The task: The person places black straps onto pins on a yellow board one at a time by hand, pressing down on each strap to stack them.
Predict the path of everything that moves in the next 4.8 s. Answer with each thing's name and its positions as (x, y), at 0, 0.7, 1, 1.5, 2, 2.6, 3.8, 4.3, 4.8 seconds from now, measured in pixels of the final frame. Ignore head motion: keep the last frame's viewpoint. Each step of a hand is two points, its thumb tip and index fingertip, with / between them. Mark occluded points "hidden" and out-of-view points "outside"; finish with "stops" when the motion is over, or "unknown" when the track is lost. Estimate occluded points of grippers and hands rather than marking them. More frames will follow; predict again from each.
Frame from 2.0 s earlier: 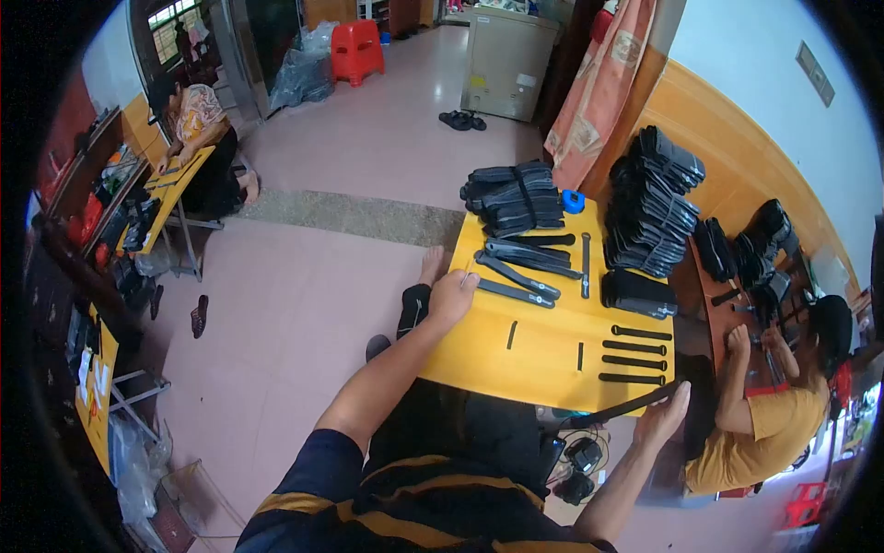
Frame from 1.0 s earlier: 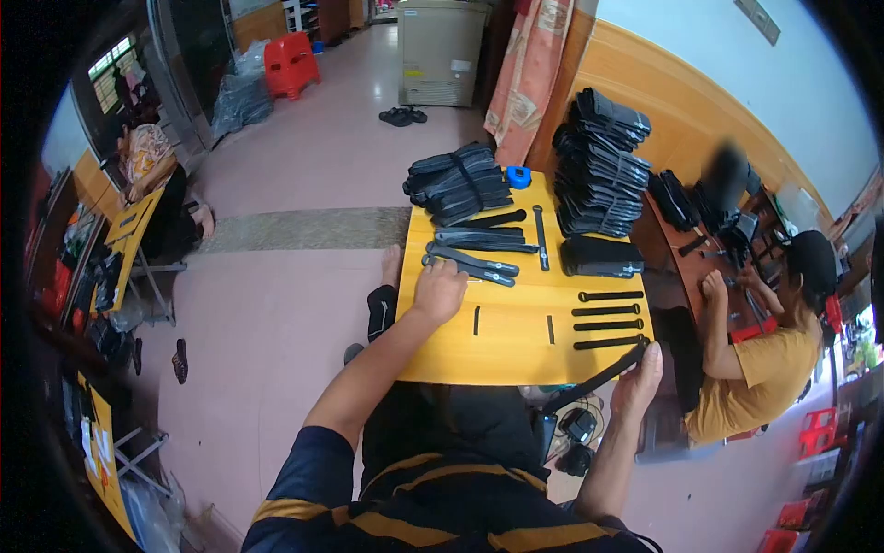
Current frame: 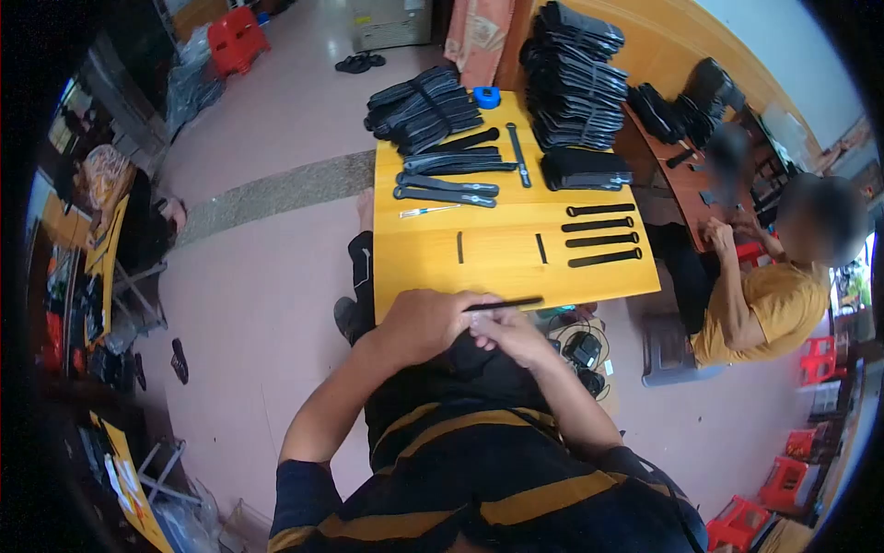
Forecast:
black strap with logo: (495, 304) (500, 277) (498, 252) (500, 241) (498, 241) (498, 241) (495, 237) (489, 241) (496, 239)
left hand: (474, 318)/(480, 303) (453, 283)/(455, 294) (448, 253)/(448, 263) (448, 233)/(442, 245) (451, 232)/(443, 242) (452, 234)/(443, 241) (506, 270)/(507, 226) (481, 292)/(460, 240) (475, 286)/(456, 241)
right hand: (470, 324)/(468, 317) (556, 261)/(546, 267) (549, 241)/(545, 241) (552, 226)/(550, 232) (551, 227)/(552, 234) (549, 227)/(550, 232) (522, 255)/(523, 223) (517, 266)/(518, 236) (479, 281)/(496, 239)

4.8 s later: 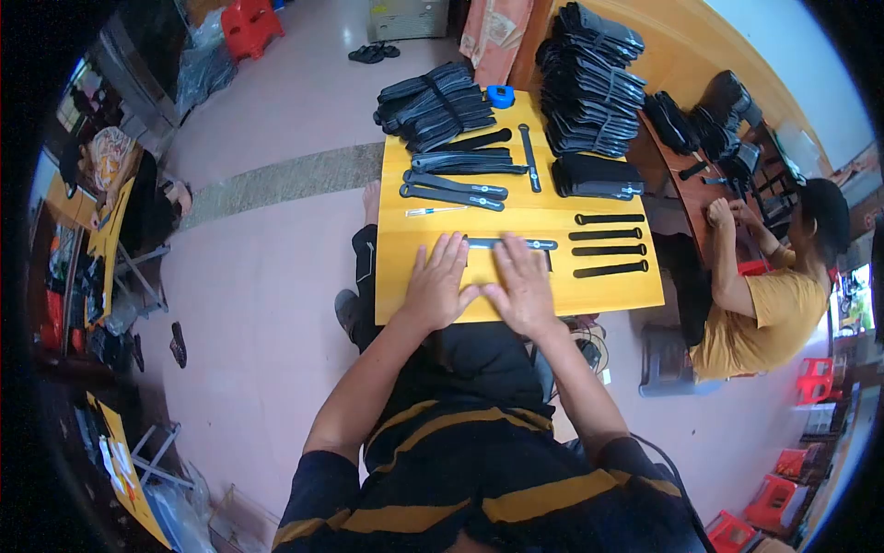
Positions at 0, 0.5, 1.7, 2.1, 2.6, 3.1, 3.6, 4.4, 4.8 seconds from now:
black strap with logo: (610, 270) (610, 270) (610, 270) (607, 281) (567, 313) (524, 285) (508, 256) stops
left hand: (478, 291)/(461, 244) (473, 285)/(462, 242) (456, 304)/(445, 259) (468, 331)/(466, 296) (500, 335)/(501, 298) (461, 295)/(462, 304) (453, 252)/(453, 264) (450, 243)/(444, 251) (449, 242)/(445, 250)
right hand: (483, 287)/(502, 244) (514, 275)/(538, 240) (582, 282)/(599, 256) (572, 319)/(594, 287) (577, 307)/(583, 308) (562, 270)/(565, 270) (562, 245)/(559, 248) (556, 240)/(554, 240) (556, 241)/(553, 241)

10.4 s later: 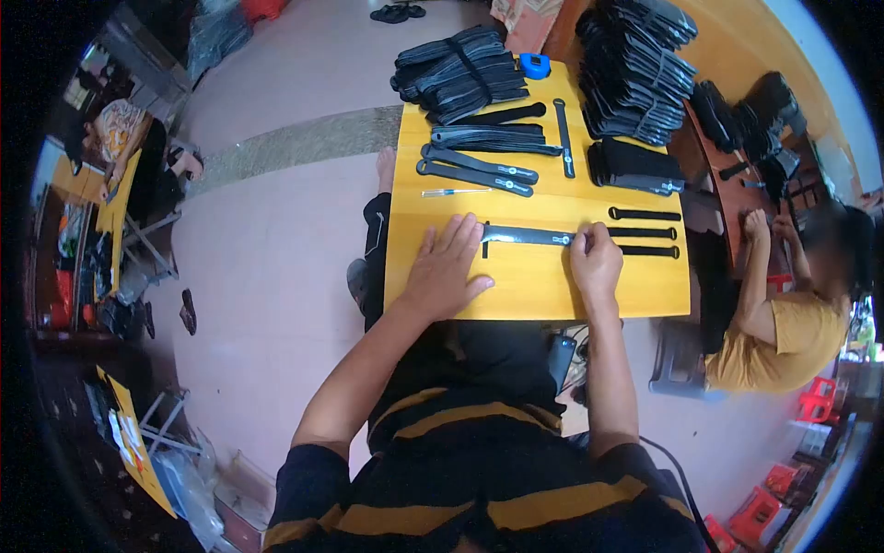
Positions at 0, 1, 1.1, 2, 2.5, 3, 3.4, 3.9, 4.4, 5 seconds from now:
black strap with logo: (645, 250) (645, 250) (645, 250) (645, 250) (645, 250) (629, 305) (558, 359) (556, 290) (528, 256) (526, 248)
left hand: (488, 282)/(476, 226) (520, 286)/(512, 233) (518, 287)/(510, 234) (515, 286)/(508, 234) (484, 280)/(466, 228) (479, 279)/(473, 240) (512, 322)/(511, 285) (496, 315)/(495, 327) (467, 251)/(468, 263) (467, 239)/(465, 250)
right hand: (582, 233)/(587, 235) (526, 274)/(540, 237) (533, 274)/(553, 236) (541, 275)/(573, 238) (574, 276)/(607, 244) (575, 328)/(593, 299) (575, 318)/(583, 318) (614, 271)/(616, 273) (592, 254)/(593, 255) (588, 239)/(586, 244)

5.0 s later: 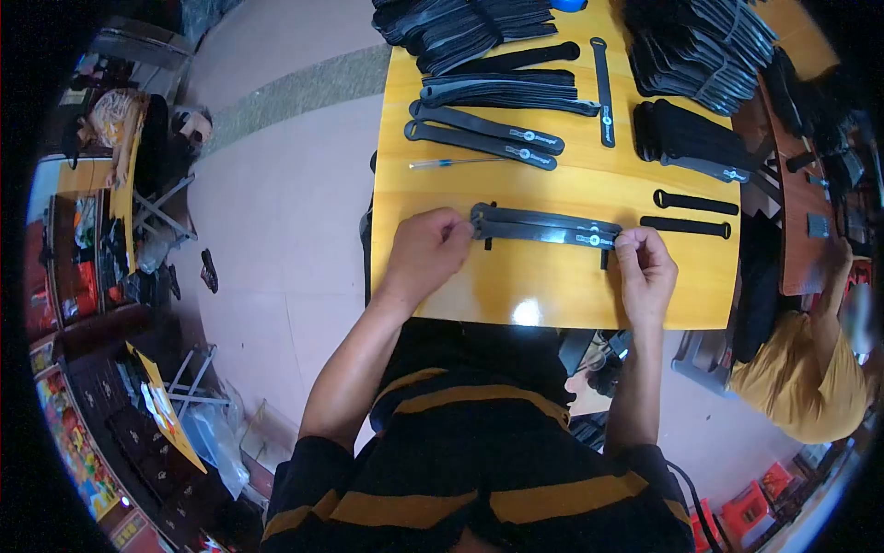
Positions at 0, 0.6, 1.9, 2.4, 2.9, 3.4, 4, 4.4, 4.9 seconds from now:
black strap with logo: (544, 234) (547, 233) (525, 227) (393, 250) (267, 320) (473, 328) (560, 293) (561, 247) (554, 235)
left hand: (466, 226)/(464, 239) (470, 223)/(463, 232) (524, 248)/(515, 246) (345, 256)/(361, 263) (261, 315)/(276, 332) (498, 398)/(473, 387) (466, 299)/(465, 307) (474, 250)/(470, 264) (473, 226)/(471, 237)
right hand: (622, 236)/(620, 242) (622, 231)/(620, 238) (546, 262)/(551, 239) (547, 261)/(568, 220) (472, 289)/(492, 235) (457, 367)/(464, 326) (554, 296)/(543, 283) (611, 254)/(612, 251) (616, 238)/(619, 234)

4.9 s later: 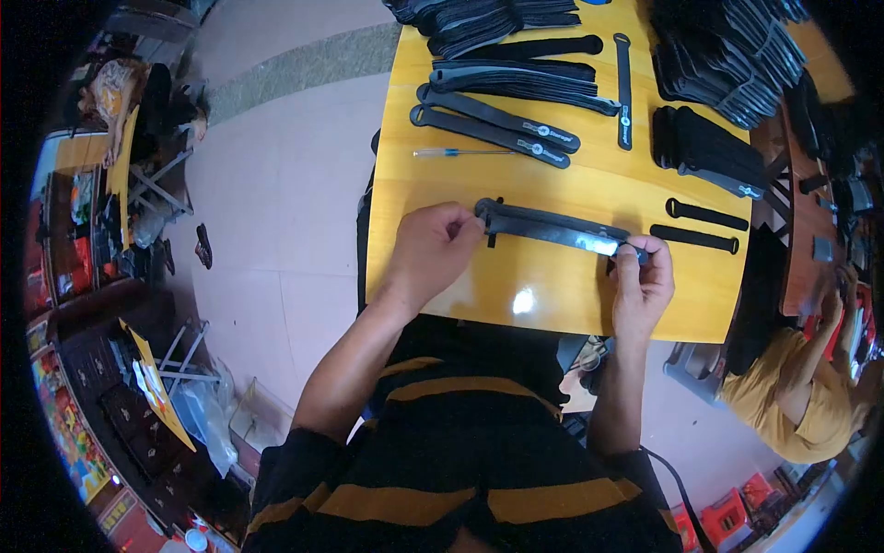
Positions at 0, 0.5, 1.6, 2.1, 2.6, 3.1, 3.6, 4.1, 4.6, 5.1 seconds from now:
left hand: (477, 222)/(474, 233) (473, 229)/(468, 237) (476, 221)/(468, 230) (478, 220)/(468, 230) (476, 219)/(468, 230) (477, 219)/(469, 230) (477, 221)/(471, 231) (477, 221)/(469, 231) (482, 256)/(475, 213) (522, 287)/(514, 217)

